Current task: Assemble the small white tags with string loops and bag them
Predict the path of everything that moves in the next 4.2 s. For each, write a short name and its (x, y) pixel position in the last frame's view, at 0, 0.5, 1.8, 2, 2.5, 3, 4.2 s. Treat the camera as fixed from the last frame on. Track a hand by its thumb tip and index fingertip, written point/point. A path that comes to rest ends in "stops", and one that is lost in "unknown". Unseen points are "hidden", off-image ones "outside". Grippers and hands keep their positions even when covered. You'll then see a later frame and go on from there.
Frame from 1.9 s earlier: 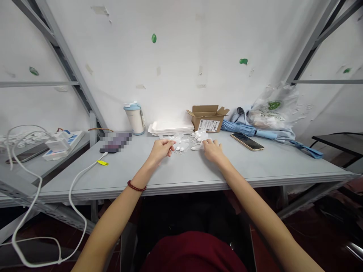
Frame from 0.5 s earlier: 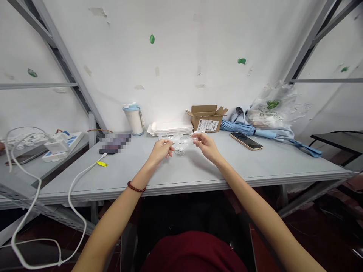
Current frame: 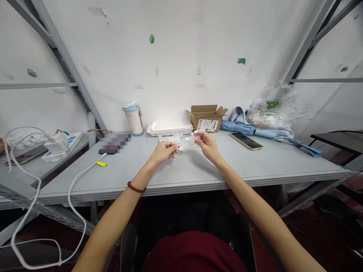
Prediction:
small clear bag with white tag: (189, 140) (188, 141) (185, 143) stops
left hand: (180, 146)/(179, 150) (180, 146)/(178, 150) (181, 146)/(177, 150) (179, 146)/(176, 150) (179, 147)/(176, 152) (179, 146)/(176, 151) (175, 146)/(169, 149)
right hand: (196, 139)/(194, 136) (193, 141)/(192, 137) (191, 143)/(190, 140) (189, 145)/(189, 142) (188, 149)/(189, 146) (188, 148)/(190, 145) (191, 147)/(188, 144)

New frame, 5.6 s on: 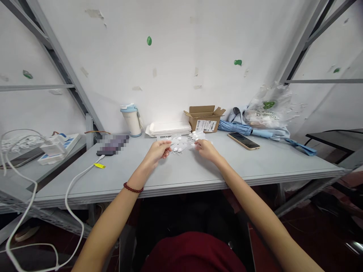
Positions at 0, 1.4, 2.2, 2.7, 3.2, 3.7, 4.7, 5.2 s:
left hand: (172, 146)/(172, 143) (179, 147)/(176, 153) (180, 148)/(177, 153) (180, 149)/(178, 153) (180, 148)/(178, 153) (179, 146)/(178, 151) (179, 151)/(178, 155) (177, 145)/(176, 151)
right hand: (197, 147)/(194, 146) (185, 150)/(182, 147) stops

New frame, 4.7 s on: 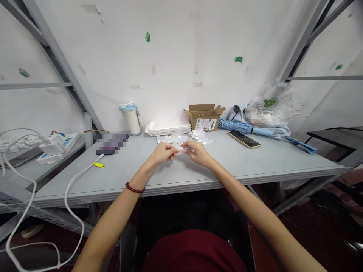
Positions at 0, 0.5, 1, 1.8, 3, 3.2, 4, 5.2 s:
small clear bag with white tag: (180, 149) (179, 147) (179, 150) (206, 142) hidden hidden hidden hidden
left hand: (179, 150)/(178, 154) (177, 144)/(176, 150) (179, 151)/(174, 155) (165, 141)/(165, 141) (176, 144)/(177, 146) (175, 142)/(176, 148) (178, 145)/(176, 150) (178, 150)/(177, 154)
right hand: (184, 151)/(180, 149) (183, 148)/(180, 146) (183, 152)/(179, 150) (210, 146)/(206, 141) (186, 147)/(183, 146) (186, 146)/(184, 144) (185, 148)/(183, 146) (185, 151)/(182, 150)

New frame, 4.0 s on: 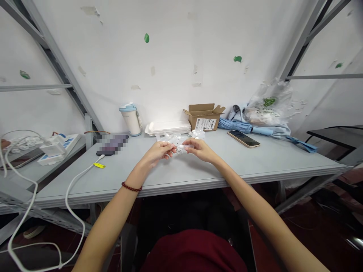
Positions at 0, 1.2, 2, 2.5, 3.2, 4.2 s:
small clear bag with white tag: (181, 147) (180, 149) (180, 148) (181, 150) (193, 144) hidden
left hand: (177, 145)/(176, 150) (178, 150)/(176, 154) (177, 145)/(177, 151) (179, 151)/(176, 155) (167, 142)/(167, 140) (175, 148)/(175, 147)
right hand: (185, 148)/(182, 146) (185, 151)/(181, 150) (186, 149)/(181, 147) (185, 151)/(181, 149) (200, 146)/(192, 141) (190, 149)/(187, 147)

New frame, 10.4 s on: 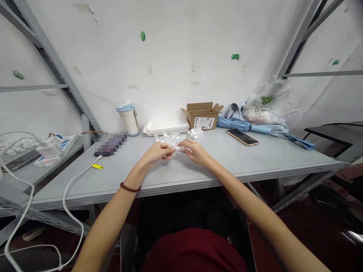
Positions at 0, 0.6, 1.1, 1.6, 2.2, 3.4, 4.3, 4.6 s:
small clear bag with white tag: (178, 148) (190, 140) (197, 134) (199, 134) hidden hidden hidden hidden
small clear bag with white tag: hidden hidden hidden hidden (196, 132) (180, 143) (179, 145) (178, 146)
left hand: (178, 150)/(173, 155) (168, 139)/(169, 141) (169, 143)/(170, 144) (169, 143)/(170, 144) (169, 143)/(171, 144) (175, 143)/(172, 148) (175, 145)/(172, 150) (175, 147)/(171, 151)
right hand: (182, 150)/(177, 147) (188, 143)/(186, 141) (199, 136)/(196, 133) (199, 137)/(196, 132) (199, 130)/(196, 128) (185, 143)/(181, 141) (184, 144)/(181, 143) (183, 146)/(179, 145)

